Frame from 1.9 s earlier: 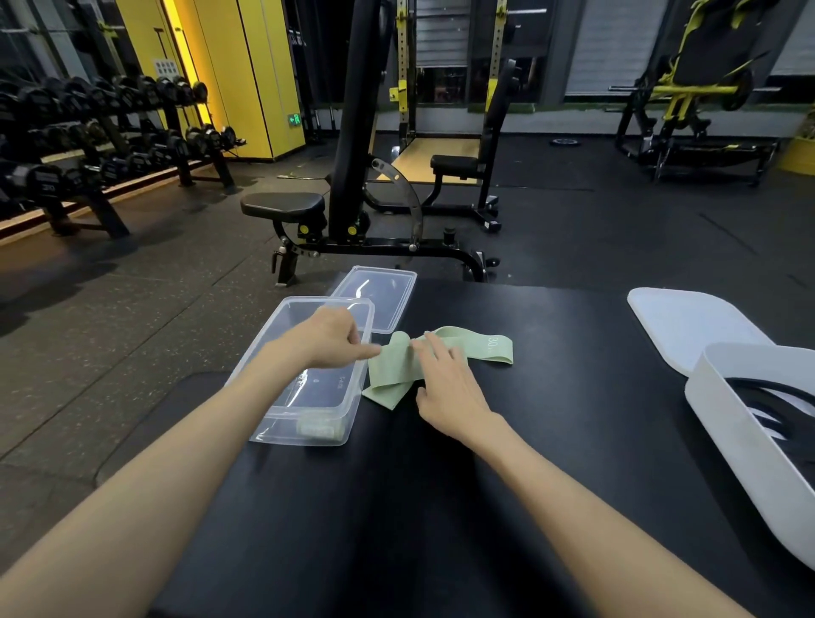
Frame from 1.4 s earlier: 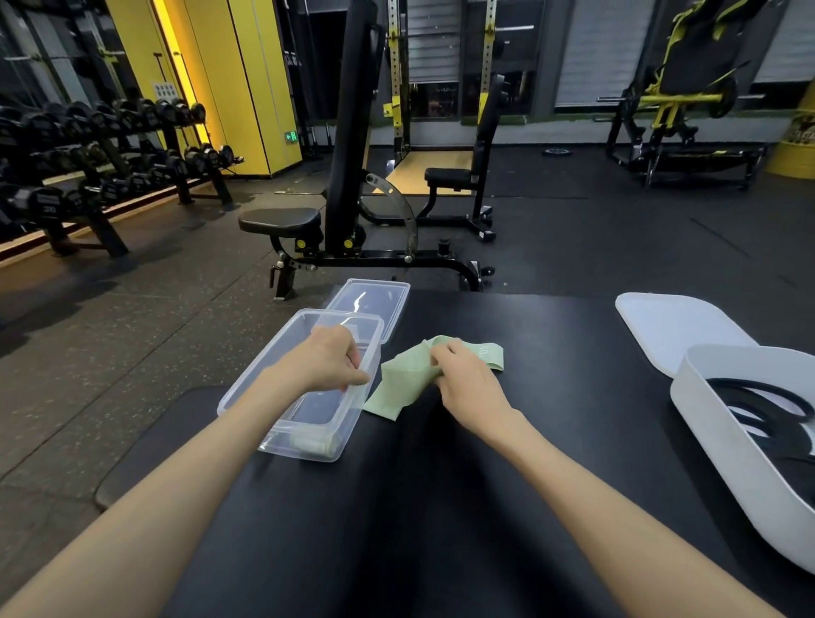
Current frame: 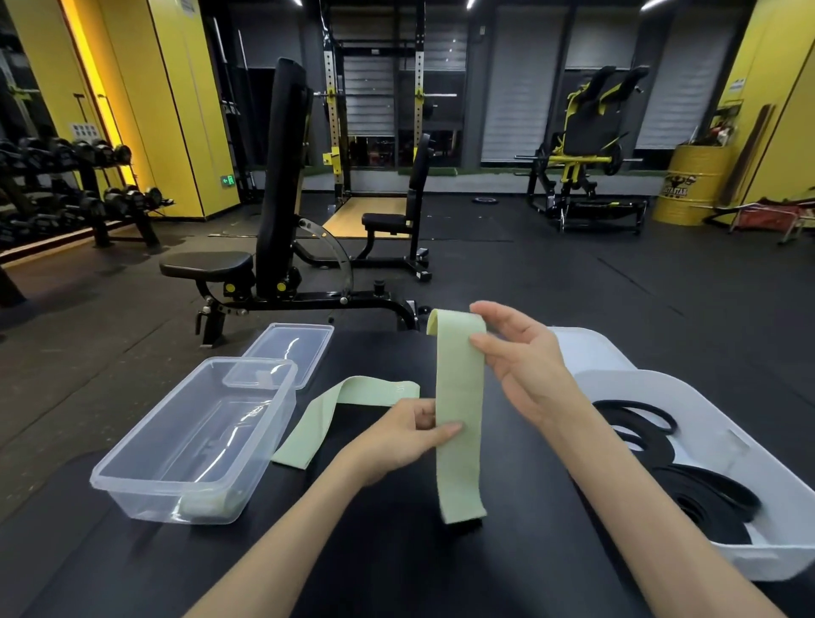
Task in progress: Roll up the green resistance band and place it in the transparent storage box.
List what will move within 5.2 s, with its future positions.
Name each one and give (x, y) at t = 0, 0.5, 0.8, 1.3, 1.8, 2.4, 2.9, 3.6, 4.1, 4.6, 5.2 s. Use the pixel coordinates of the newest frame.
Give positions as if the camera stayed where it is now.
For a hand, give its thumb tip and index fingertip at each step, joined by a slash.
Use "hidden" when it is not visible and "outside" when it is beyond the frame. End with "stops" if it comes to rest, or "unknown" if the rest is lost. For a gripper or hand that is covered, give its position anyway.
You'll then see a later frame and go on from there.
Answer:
light green resistance band: (460, 410) (470, 410) (464, 409) (469, 439) (464, 455) (467, 458) (473, 504) (480, 533) (476, 534) (474, 529) (481, 537)
left hand: (461, 425)/(471, 419) (478, 467)/(483, 451) (469, 486)/(470, 457) (488, 516)/(456, 482) (488, 523)/(475, 472) (464, 537)/(463, 535) (478, 600)/(479, 597) outside outside outside outside
right hand: (471, 339)/(471, 310) (476, 328)/(472, 320) (477, 330)/(464, 313) (465, 368)/(459, 353) (478, 382)/(474, 387) (472, 546)/(464, 533) (497, 599)/(480, 591) outside outside outside/(482, 617) outside

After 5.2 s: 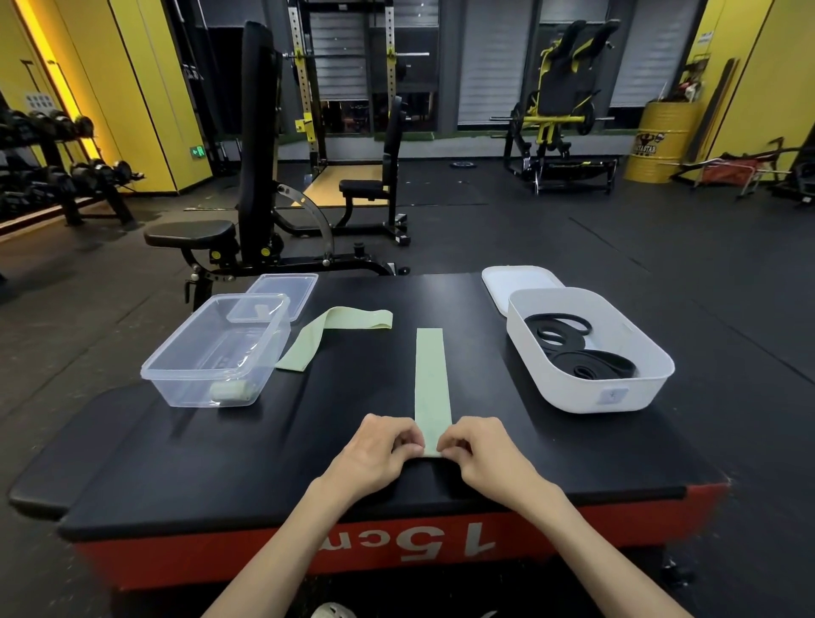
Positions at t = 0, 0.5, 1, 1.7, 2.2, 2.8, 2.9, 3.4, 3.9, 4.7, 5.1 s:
left hand: (418, 443)/(419, 447) (418, 441)/(423, 444) (421, 445)/(425, 444) (423, 451)/(425, 450) (424, 445)/(428, 446) (420, 442)/(429, 444) (424, 444)/(429, 444) (427, 445)/(430, 442) (430, 453)/(429, 450) (432, 455)/(430, 452) (428, 446)/(430, 445)
right hand: (448, 447)/(437, 452) (448, 440)/(435, 444) (449, 441)/(435, 445) (459, 458)/(438, 460) (453, 446)/(438, 447) (457, 441)/(440, 449) (456, 441)/(441, 448) (449, 446)/(438, 441) (470, 457)/(453, 465) (447, 457)/(441, 452) (450, 443)/(439, 443)

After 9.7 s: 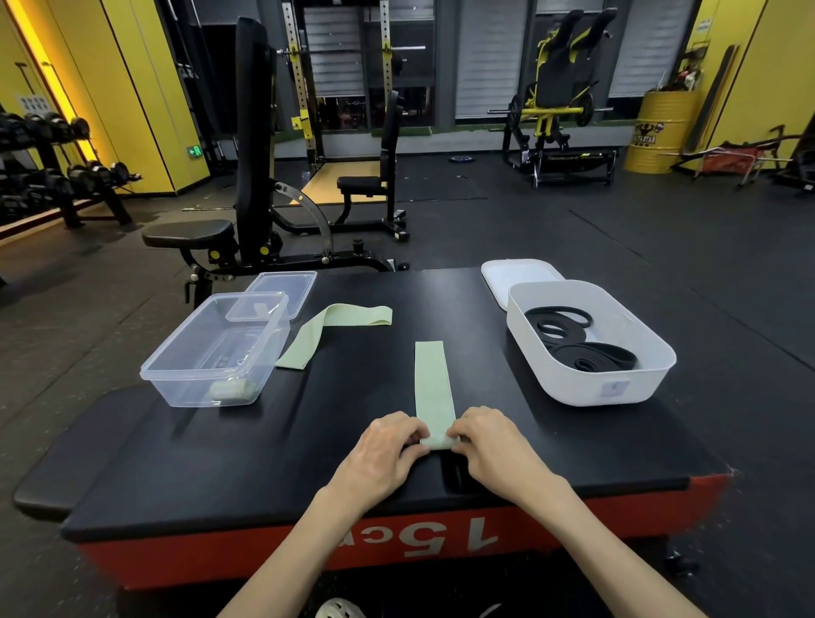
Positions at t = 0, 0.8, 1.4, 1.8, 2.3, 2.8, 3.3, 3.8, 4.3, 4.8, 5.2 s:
right hand: (455, 435)/(443, 429) (459, 439)/(446, 424) (451, 441)/(443, 426) (456, 438)/(444, 429) (457, 443)/(444, 441) (457, 435)/(446, 434) (450, 443)/(441, 427) (456, 437)/(443, 427) (459, 446)/(446, 438) (450, 451)/(443, 435) (450, 441)/(441, 428)

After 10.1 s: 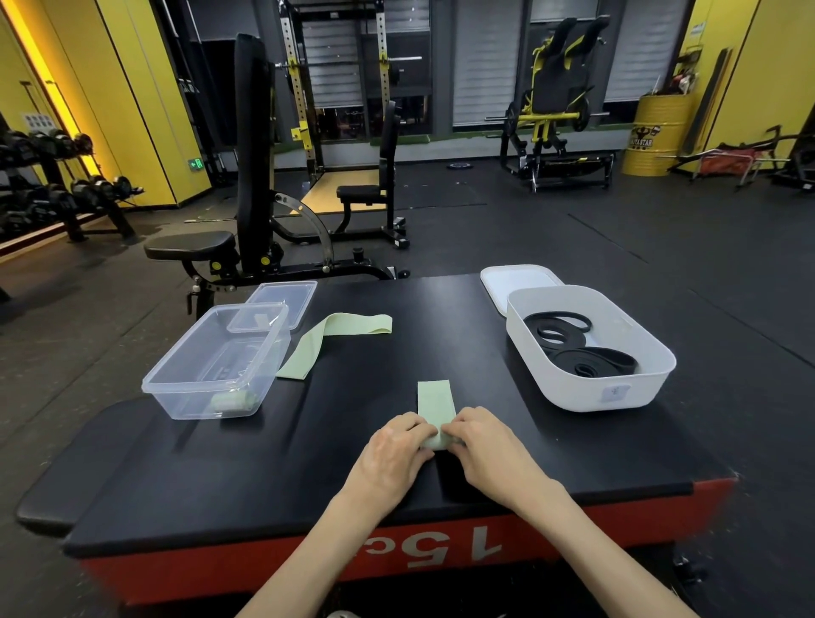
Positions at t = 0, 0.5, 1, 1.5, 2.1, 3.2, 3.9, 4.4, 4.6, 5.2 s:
light green resistance band: (437, 419) (435, 416) (434, 424) (434, 436) (434, 435) (431, 426) (433, 430) (435, 443) stops
left hand: (429, 452)/(434, 437) (433, 440)/(435, 419) (430, 442)/(435, 425) (431, 449)/(437, 436) (432, 457)/(433, 439) (420, 436)/(425, 428) (427, 446)/(431, 426) (430, 449)/(425, 435) (432, 442)/(427, 428) (425, 433)/(423, 424)
right hand: (454, 436)/(448, 439) (449, 433)/(441, 426) (465, 446)/(453, 451) (465, 468)/(446, 453) (460, 447)/(438, 446) (447, 438)/(439, 430) (456, 439)/(434, 436) (451, 446)/(438, 431) (448, 451)/(432, 433) (444, 443)/(433, 425)

